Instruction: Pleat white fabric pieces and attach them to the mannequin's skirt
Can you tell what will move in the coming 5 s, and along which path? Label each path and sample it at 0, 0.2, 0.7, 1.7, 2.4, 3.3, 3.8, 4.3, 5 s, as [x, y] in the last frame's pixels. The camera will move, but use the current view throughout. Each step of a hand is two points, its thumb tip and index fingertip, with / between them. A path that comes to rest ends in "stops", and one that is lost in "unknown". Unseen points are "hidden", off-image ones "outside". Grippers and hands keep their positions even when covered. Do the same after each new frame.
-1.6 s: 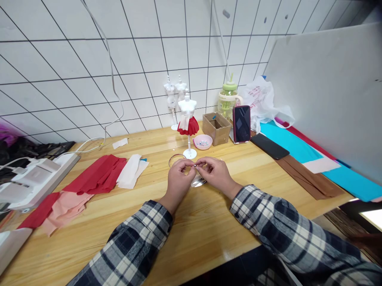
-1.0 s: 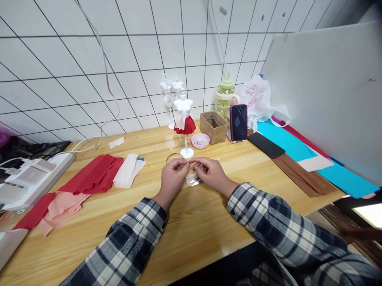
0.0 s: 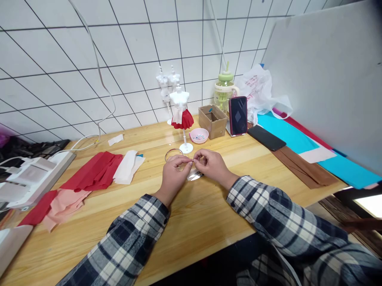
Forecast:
left hand: [191, 162]/[192, 163] [192, 162]/[192, 164] [190, 161]/[191, 162] [186, 159]/[188, 160] [186, 160]/[188, 161] [189, 162]/[190, 162] [190, 162]/[190, 163] [193, 168]/[192, 163] [193, 170]/[192, 171]
right hand: [195, 162]/[194, 161] [195, 163]/[194, 163] [195, 160]/[196, 159] [220, 115]/[212, 113] [219, 124]/[214, 116] [194, 158]/[190, 157] [191, 162]/[191, 161] [199, 160]/[197, 161] [199, 170]/[196, 171]

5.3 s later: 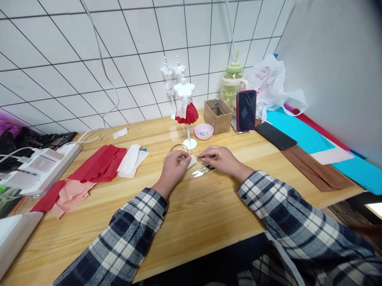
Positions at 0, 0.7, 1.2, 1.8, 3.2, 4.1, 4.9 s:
small white fabric piece: [192, 161] [199, 166] [196, 163] stops
left hand: [190, 159]/[189, 160] [198, 163]/[197, 162] [194, 161]/[193, 162] [194, 160]/[194, 162] [193, 158]/[192, 159] [196, 162]/[197, 159] [195, 162]/[195, 158]
right hand: [202, 160]/[198, 159] [201, 161]/[201, 136] [201, 156]/[199, 154] [199, 158]/[196, 159] [202, 159]/[193, 159] [201, 158]/[198, 152] [201, 159]/[199, 158]

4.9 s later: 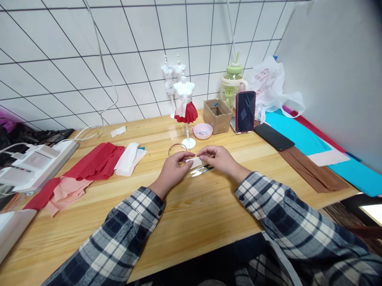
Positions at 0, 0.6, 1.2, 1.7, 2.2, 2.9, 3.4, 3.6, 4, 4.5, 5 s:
small white fabric piece: [195, 162] [195, 161] [195, 161] [196, 160] [195, 161] [187, 155] [190, 161] [192, 161] [197, 167] stops
black-handled thread snips: [202, 170] [202, 170] [202, 170] [202, 170] [202, 170] [202, 169] [203, 158] stops
left hand: [193, 161]/[194, 157] [195, 161]/[194, 158] [193, 161]/[194, 157] [192, 158]/[193, 159] [194, 161]/[193, 155] [189, 156]/[188, 157] [193, 161]/[192, 161] [194, 164]/[193, 156] [195, 168]/[194, 170] [194, 167]/[193, 168] [193, 166]/[192, 167]
right hand: [199, 158]/[197, 157] [200, 160]/[197, 158] [199, 161]/[198, 158] [200, 158]/[196, 158] [198, 160]/[197, 150] [203, 169]/[201, 161] [195, 161]/[195, 160] [198, 161]/[198, 161] [201, 167]/[200, 167] [203, 165]/[202, 167] [203, 164]/[205, 167]

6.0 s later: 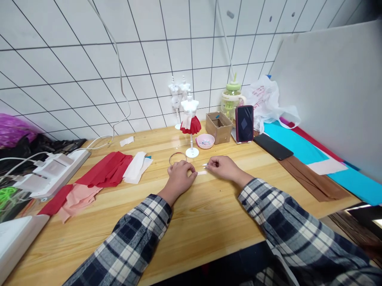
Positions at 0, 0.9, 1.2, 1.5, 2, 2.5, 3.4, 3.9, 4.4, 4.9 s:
small white fabric piece: [201, 172] [199, 171] [199, 169] [201, 168] [199, 177] [198, 182] stops
thin ring-shaped tape roll: [178, 160] [178, 160] [178, 160] [178, 160] [179, 158] [179, 155] [192, 164] [187, 163] stops
left hand: [196, 172]/[194, 173] [201, 172]/[199, 171] [198, 172]/[197, 173] [198, 171]/[197, 173] [180, 166]/[180, 163] [181, 161]/[182, 163] [200, 174]/[203, 171] [197, 172]/[197, 174] stops
right hand: [206, 167]/[209, 169] [206, 170]/[202, 170] [206, 169]/[201, 168] [205, 168]/[205, 169] [205, 175]/[205, 176] [205, 167]/[201, 159] [201, 169]/[196, 158] [199, 168]/[198, 163] [200, 168]/[202, 168] [200, 169]/[198, 169]

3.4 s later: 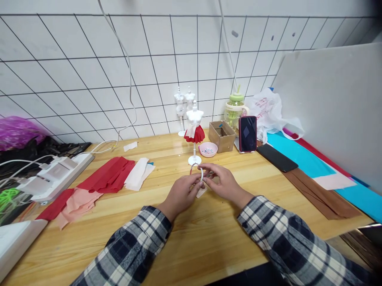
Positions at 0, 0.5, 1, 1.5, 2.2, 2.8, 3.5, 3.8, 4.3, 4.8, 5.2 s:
thin ring-shaped tape roll: [196, 174] [191, 173] [190, 172] [192, 174] [196, 177] [177, 167] [173, 170] stops
left hand: [203, 183]/[206, 180] [200, 182]/[200, 183] [200, 181]/[201, 181] [200, 181]/[202, 181] [198, 182]/[198, 190] [181, 170]/[183, 173] [180, 169]/[178, 171] [197, 178]/[199, 177] [201, 181]/[202, 183] [196, 175]/[202, 177] [200, 181]/[202, 181]
right hand: [205, 178]/[199, 166] [203, 177]/[201, 171] [203, 178]/[205, 177] [203, 178]/[202, 178] [202, 180]/[199, 182] [211, 167]/[210, 169] [206, 173]/[205, 173] [204, 175]/[204, 175] [202, 179]/[203, 180] [204, 175]/[202, 174] [204, 177]/[203, 178]

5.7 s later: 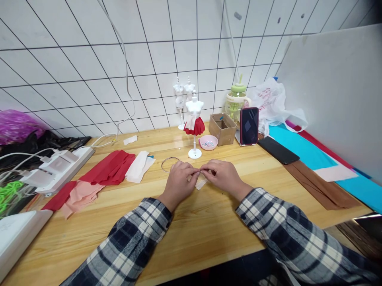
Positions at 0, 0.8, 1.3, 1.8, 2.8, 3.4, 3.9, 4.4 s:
right hand: [202, 171]/[201, 171] [203, 171]/[201, 172] [201, 172]/[199, 172] [202, 172]/[198, 171] [217, 155]/[216, 158] [232, 120]/[226, 118] [203, 161]/[201, 160] [199, 169]/[200, 168]

